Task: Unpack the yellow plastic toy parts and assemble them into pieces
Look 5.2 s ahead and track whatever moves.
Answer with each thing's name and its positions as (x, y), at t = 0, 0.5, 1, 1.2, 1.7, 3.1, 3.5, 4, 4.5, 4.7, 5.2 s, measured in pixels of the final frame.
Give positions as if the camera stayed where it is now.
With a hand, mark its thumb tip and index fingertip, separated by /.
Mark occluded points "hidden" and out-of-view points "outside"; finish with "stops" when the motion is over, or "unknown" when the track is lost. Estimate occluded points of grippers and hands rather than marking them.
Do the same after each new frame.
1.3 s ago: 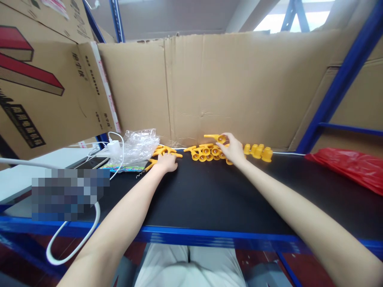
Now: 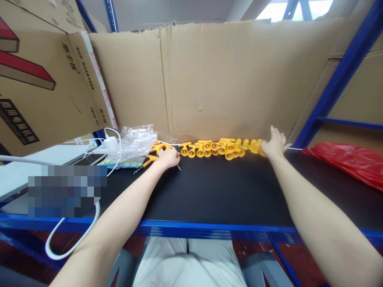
yellow T-handle with metal spiral: (176, 159) (175, 158) (178, 161) (179, 161) (177, 153) (181, 154) (186, 154) stops
yellow bell-shaped corkscrew body: (264, 150) (264, 149) (257, 146) (253, 144) (211, 151) (205, 152) (202, 154) stops
left hand: (178, 156)/(177, 160) (174, 159)/(177, 154) (169, 162)/(180, 154) (170, 164)/(180, 157) (177, 159)/(178, 153) (178, 158)/(179, 152) (182, 158)/(184, 151) stops
right hand: (263, 140)/(270, 127) (259, 153)/(266, 146) unknown

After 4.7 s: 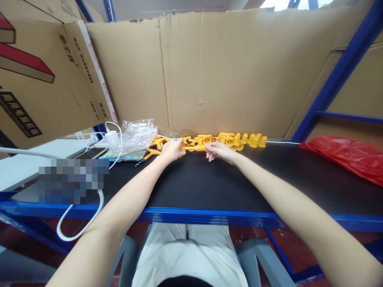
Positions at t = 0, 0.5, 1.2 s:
right hand: (204, 145)/(208, 152) (205, 144)/(204, 150) (205, 149)/(205, 145)

